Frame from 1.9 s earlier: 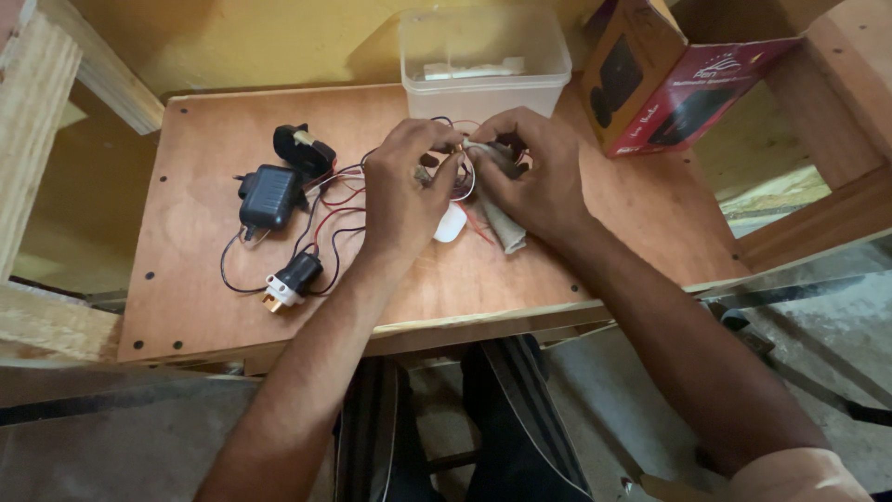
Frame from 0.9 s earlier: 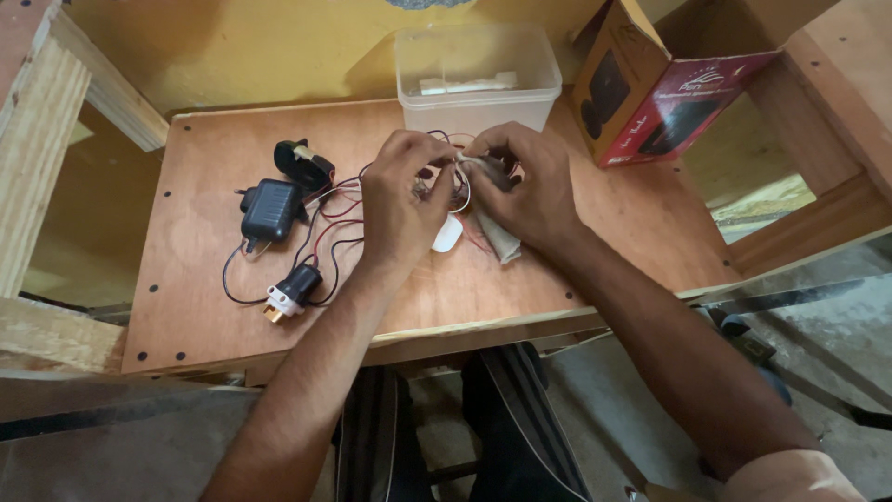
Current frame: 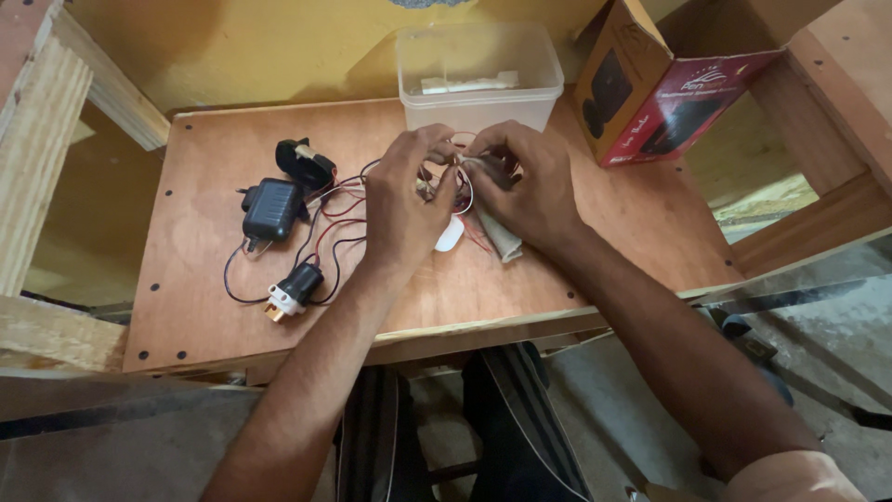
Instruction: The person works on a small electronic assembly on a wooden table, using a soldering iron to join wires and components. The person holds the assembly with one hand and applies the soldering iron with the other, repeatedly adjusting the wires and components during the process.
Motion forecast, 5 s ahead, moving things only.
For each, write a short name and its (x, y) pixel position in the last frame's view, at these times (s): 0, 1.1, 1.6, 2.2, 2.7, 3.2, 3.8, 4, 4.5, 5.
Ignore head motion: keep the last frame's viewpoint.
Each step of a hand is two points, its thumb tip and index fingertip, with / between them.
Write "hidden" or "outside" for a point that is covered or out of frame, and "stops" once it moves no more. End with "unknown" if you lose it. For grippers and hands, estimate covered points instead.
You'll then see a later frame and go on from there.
left hand: (452, 175)/(447, 131) (453, 172)/(452, 125) (452, 169)/(453, 121) (454, 169)/(447, 114) stops

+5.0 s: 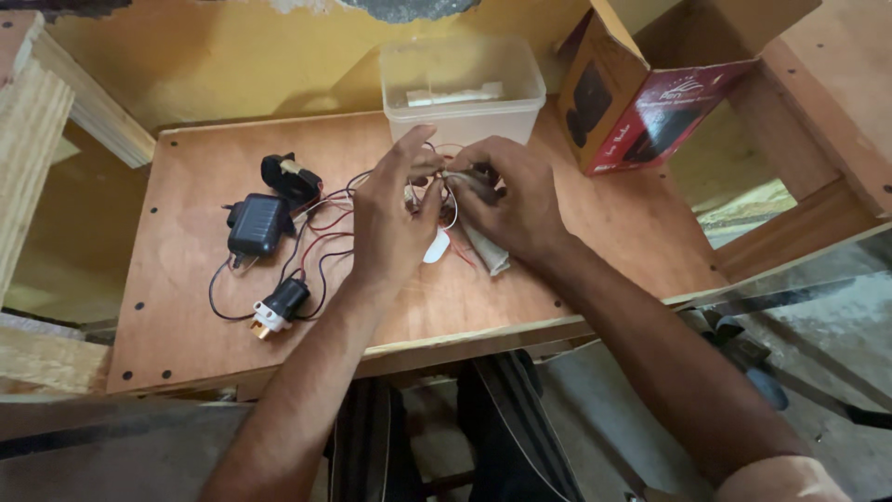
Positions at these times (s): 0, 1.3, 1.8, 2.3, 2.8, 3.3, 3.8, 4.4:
left hand: (441, 182)/(429, 127) (432, 180)/(427, 133) (436, 181)/(441, 162) (437, 179)/(442, 160) (436, 180)/(443, 162) (438, 181)/(439, 140) stops

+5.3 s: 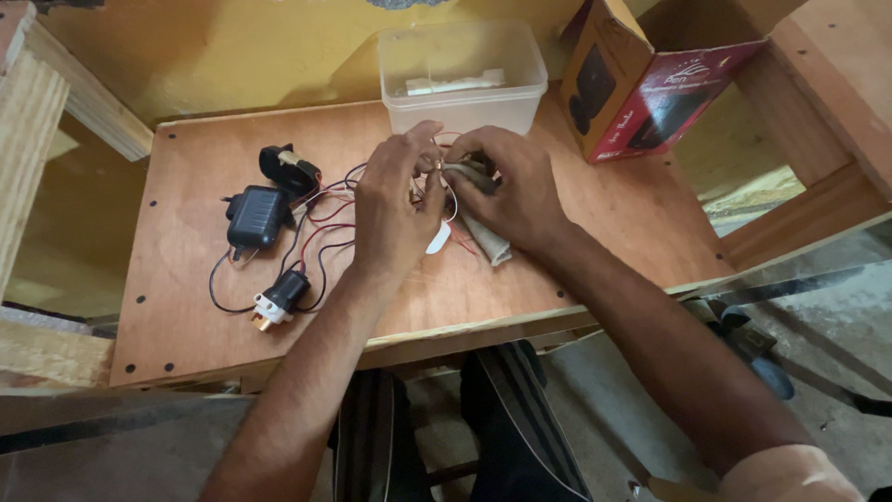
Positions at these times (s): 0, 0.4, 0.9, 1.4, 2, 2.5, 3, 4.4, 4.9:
left hand: (436, 175)/(438, 124) (439, 175)/(436, 121) (437, 172)/(441, 148) (434, 169)/(436, 149) (436, 169)/(440, 148) stops
right hand: (449, 178)/(456, 155) (450, 178)/(457, 157) (453, 173)/(464, 152) (462, 169)/(466, 147) (456, 170)/(464, 148) (455, 171)/(465, 152) (455, 170)/(463, 151) (455, 165)/(457, 130) (453, 171)/(452, 152)

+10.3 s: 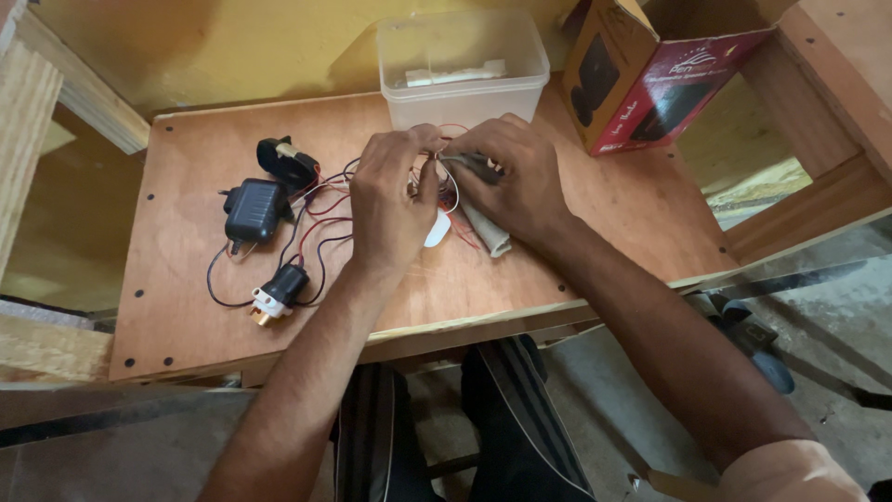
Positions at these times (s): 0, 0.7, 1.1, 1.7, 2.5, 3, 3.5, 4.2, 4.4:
left hand: (432, 162)/(437, 136) (431, 164)/(432, 128) (435, 168)/(436, 126) (434, 168)/(431, 127) (430, 163)/(429, 118) (435, 163)/(424, 109) (429, 160)/(423, 108) (434, 159)/(419, 92) (433, 158)/(420, 94)

